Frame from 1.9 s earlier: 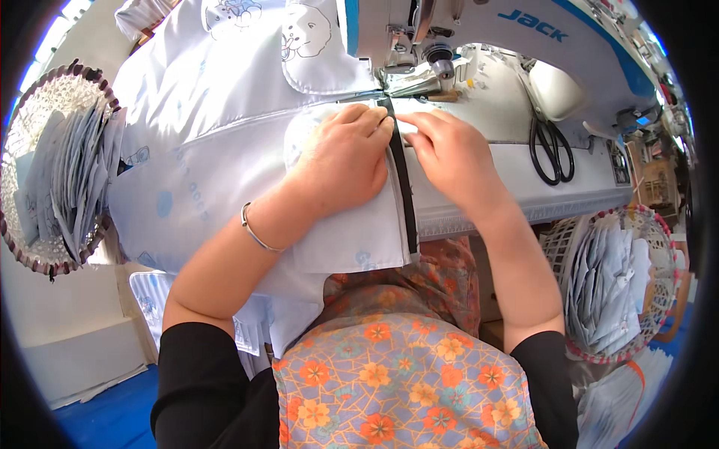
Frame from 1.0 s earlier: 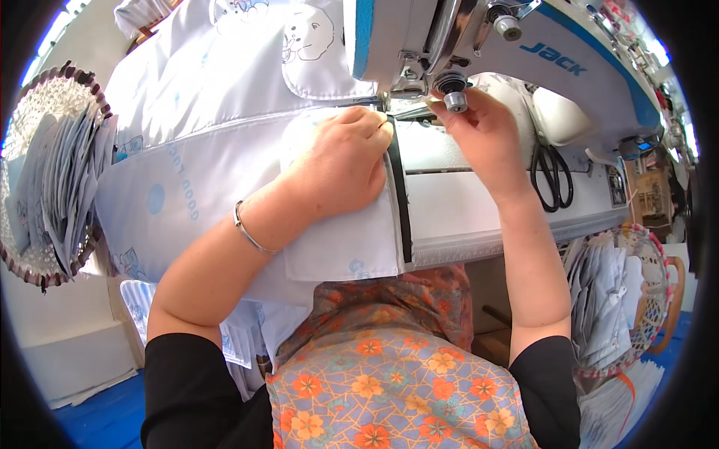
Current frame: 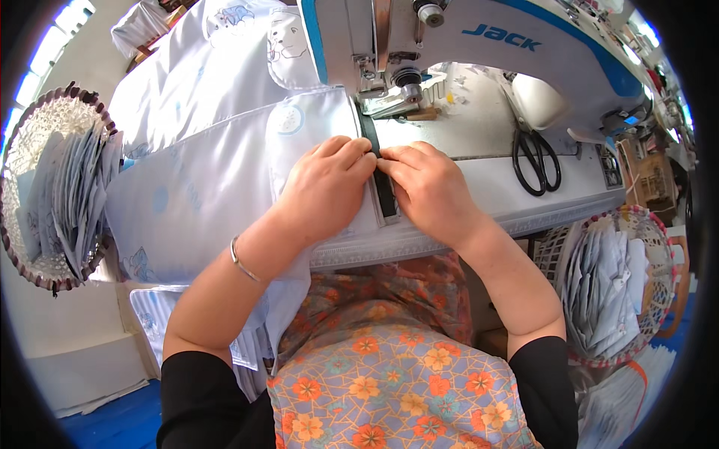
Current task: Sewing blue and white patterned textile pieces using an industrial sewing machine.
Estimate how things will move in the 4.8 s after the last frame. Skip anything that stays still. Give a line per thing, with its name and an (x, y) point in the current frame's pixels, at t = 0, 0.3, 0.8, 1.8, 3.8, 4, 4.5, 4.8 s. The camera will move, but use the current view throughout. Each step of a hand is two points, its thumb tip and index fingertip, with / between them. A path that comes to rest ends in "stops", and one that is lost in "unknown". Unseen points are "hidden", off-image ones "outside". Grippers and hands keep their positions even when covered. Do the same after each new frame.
large pale blue printed fabric panel: (208, 191) (207, 189) (214, 195) (201, 173) (190, 191) (178, 234) (248, 189) (232, 167)
small fabric flap with black strip: (326, 146) (321, 133) (324, 140) (314, 100) (300, 85) stops
left hand: (354, 179)/(372, 159) (355, 172)/(369, 153) (367, 191)/(378, 164) (356, 144)/(364, 130) (317, 269)/(327, 245) (275, 264)/(258, 222) (236, 167)/(230, 135) (302, 196)/(312, 159)
right hand: (399, 180)/(383, 165) (403, 176)/(385, 160) (406, 189)/(394, 183) (391, 154)/(376, 142) (294, 290)/(288, 281) (306, 209)/(289, 193) (351, 245)/(347, 199) (437, 215)/(443, 190)

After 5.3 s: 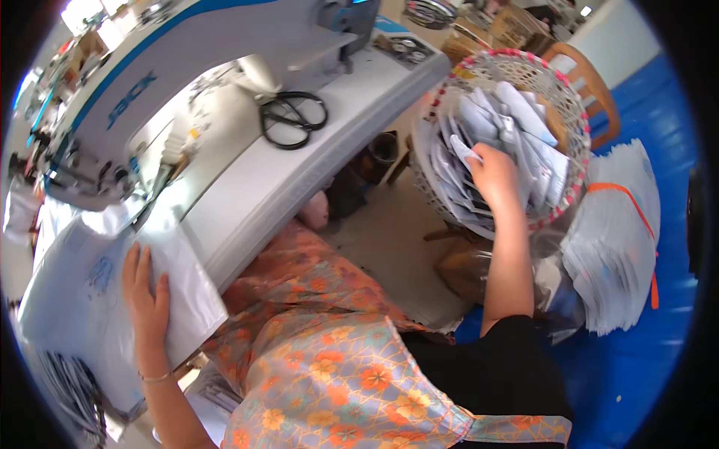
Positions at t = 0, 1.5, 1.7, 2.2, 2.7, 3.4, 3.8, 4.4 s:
large pale blue printed fabric panel: (101, 303) (103, 324) (100, 327) (102, 320) (102, 323) (103, 323) (102, 318) (100, 314)
small fabric flap with black strip: (464, 152) (177, 283) (183, 293) (186, 288) (186, 293) (191, 286) (190, 279) (185, 277)
left hand: (158, 278)/(145, 250) (136, 256)/(122, 237) (165, 240)/(165, 219) (171, 229)/(171, 220) (168, 236)/(165, 210) (168, 230)/(165, 219) (167, 222)/(165, 211) (168, 225)/(167, 208)
right hand: (466, 161)/(472, 158) (187, 250)/(171, 230) (189, 244)/(178, 234) (192, 240)/(181, 231) (188, 242)/(176, 233) (180, 197)/(170, 193) (175, 190)/(170, 185) (171, 153)/(170, 144)

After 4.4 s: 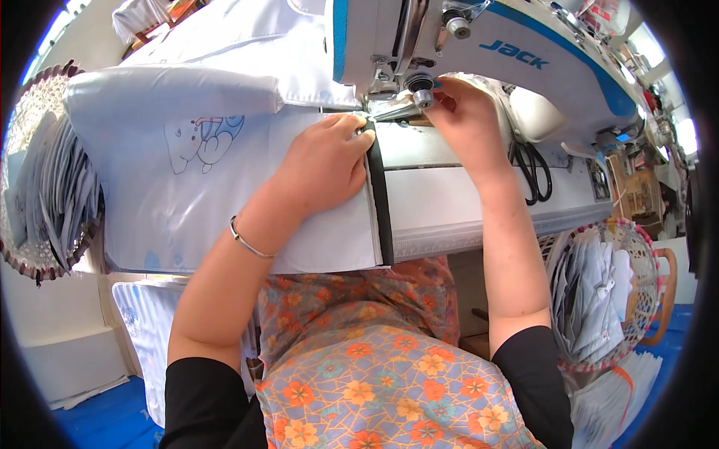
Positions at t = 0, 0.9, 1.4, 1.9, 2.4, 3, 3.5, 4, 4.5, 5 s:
large pale blue printed fabric panel: (197, 174) (200, 176) (201, 159) (206, 138) (201, 110) (197, 101) (161, 127) stops
small fabric flap with black strip: (335, 213) (335, 210) (335, 197) (322, 122) (307, 89) (299, 71) (310, 75) stops
large pale blue printed fabric panel: hidden hidden hidden hidden hidden hidden (143, 326) (143, 326) (161, 355) (160, 346)
left hand: (357, 153)/(367, 136) (352, 155)/(365, 142) (348, 144)/(360, 122) (352, 174)/(370, 153) (347, 144)/(361, 134) (341, 125)/(356, 118) (249, 158)/(242, 120) (252, 160)/(252, 129) (202, 302)/(200, 280) (212, 316)/(210, 309)
right hand: (423, 100)/(424, 90) (392, 193)/(383, 182) (389, 202)/(378, 188) (391, 178)/(378, 160) (388, 153)/(376, 137) (431, 99)/(431, 90) (426, 186)/(426, 184) (443, 179)/(440, 176) (454, 171)/(452, 168) (427, 182)/(427, 181)

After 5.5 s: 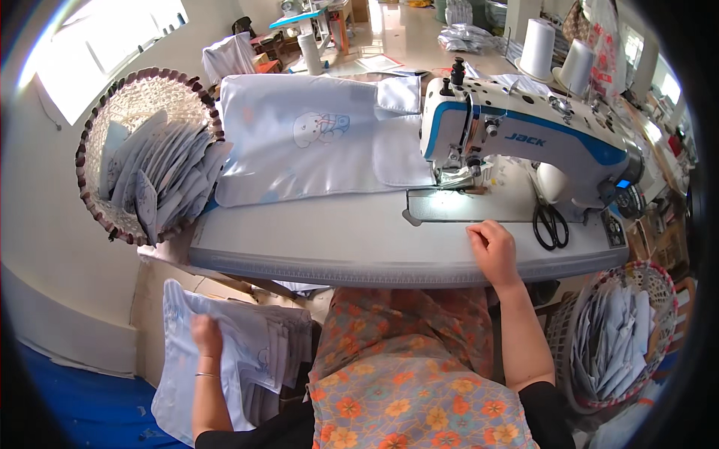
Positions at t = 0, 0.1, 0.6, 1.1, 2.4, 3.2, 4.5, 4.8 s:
large pale blue printed fabric panel: (213, 354) (205, 356) (259, 156) (263, 137) (309, 275) (303, 275) (306, 284) (306, 284)
small cartoon-print flap with black strip: (146, 204) (146, 204) (146, 204) (146, 204) (146, 204) (137, 194) (376, 235) (376, 238)
left hand: (215, 323)/(212, 323) (177, 305)/(172, 302) (253, 53)/(222, 33) outside (288, 220)/(290, 198) (149, 206)/(137, 199) (335, 183)/(349, 181) (354, 198)/(357, 199)
right hand: (473, 231)/(473, 231) (457, 240)/(457, 238) (309, 307)/(304, 271) (322, 303)/(314, 295) (411, 252)/(411, 220) (412, 251)/(412, 219) (402, 221)/(403, 191) (396, 232)/(406, 196)

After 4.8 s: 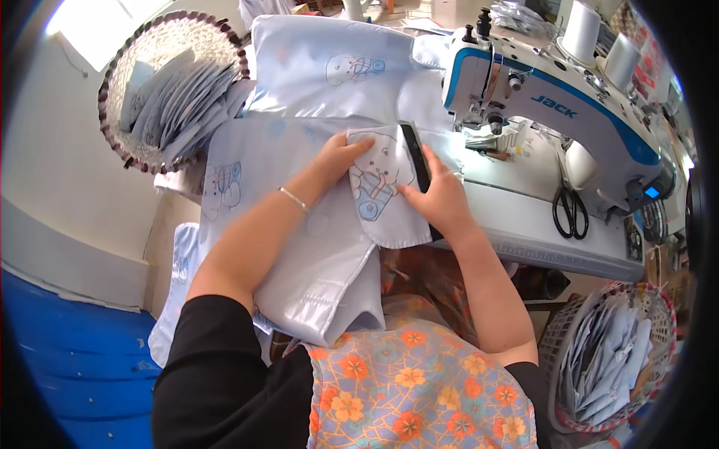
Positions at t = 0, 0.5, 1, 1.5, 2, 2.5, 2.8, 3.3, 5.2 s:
large pale blue printed fabric panel: (309, 224) (309, 224) (309, 224) (309, 224) (312, 215) (309, 216) (304, 217) (304, 215) (304, 181)
small cartoon-print flap with black strip: (390, 185) (415, 118) (390, 165) (403, 173) (402, 183) (407, 188) (403, 189) (406, 190) (407, 210)
left hand: (373, 141)/(376, 143) (342, 133)/(374, 144) (393, 135)/(395, 134) (393, 141)/(393, 143) (391, 151)/(383, 144) (389, 155)/(384, 144) (387, 150)/(381, 142) (387, 151)/(380, 143) (430, 180)/(449, 164)
right hand: (411, 181)/(427, 146) (455, 149)/(452, 133) (440, 170)/(429, 159) (437, 179)/(440, 166) (440, 191)/(441, 174) (445, 193)/(445, 178) (441, 195)/(441, 180) (445, 193)/(444, 181) (458, 184)/(455, 175)

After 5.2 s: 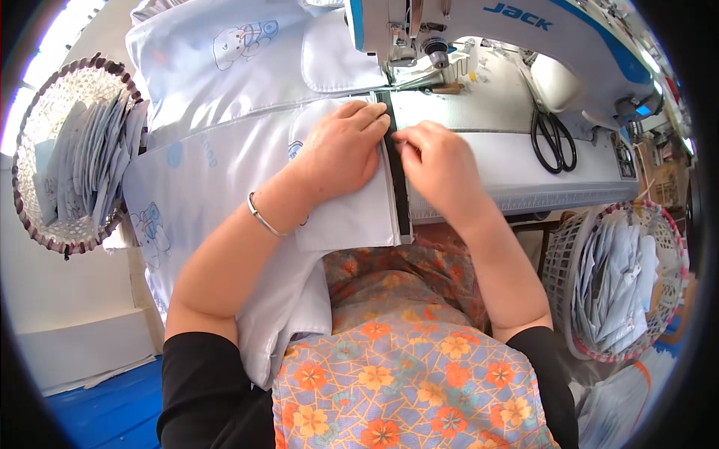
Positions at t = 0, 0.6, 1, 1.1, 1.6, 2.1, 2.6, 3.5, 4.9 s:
large pale blue printed fabric panel: (225, 196) (229, 179) (228, 181) (230, 181) (228, 167) (225, 164) (228, 159) (223, 136) (220, 140)
small cartoon-print flap with black strip: (348, 196) (360, 193) (362, 193) (364, 193) (362, 179) (357, 171) (341, 102) (334, 68) (332, 54)
left hand: (369, 144)/(387, 117) (387, 140)/(394, 123) (385, 142)/(398, 116) (386, 140)/(399, 114) (382, 124)/(395, 101) (380, 130)/(397, 106) (380, 148)/(401, 121) (373, 116)/(389, 95) (373, 104)/(389, 95)
right hand: (406, 139)/(399, 129) (410, 112)/(403, 99) (410, 112)/(402, 100) (411, 111)/(404, 100) (443, 69)/(445, 60) (437, 118)/(435, 108) (424, 161)/(412, 144) (415, 129)/(403, 118) (425, 112)/(427, 110)

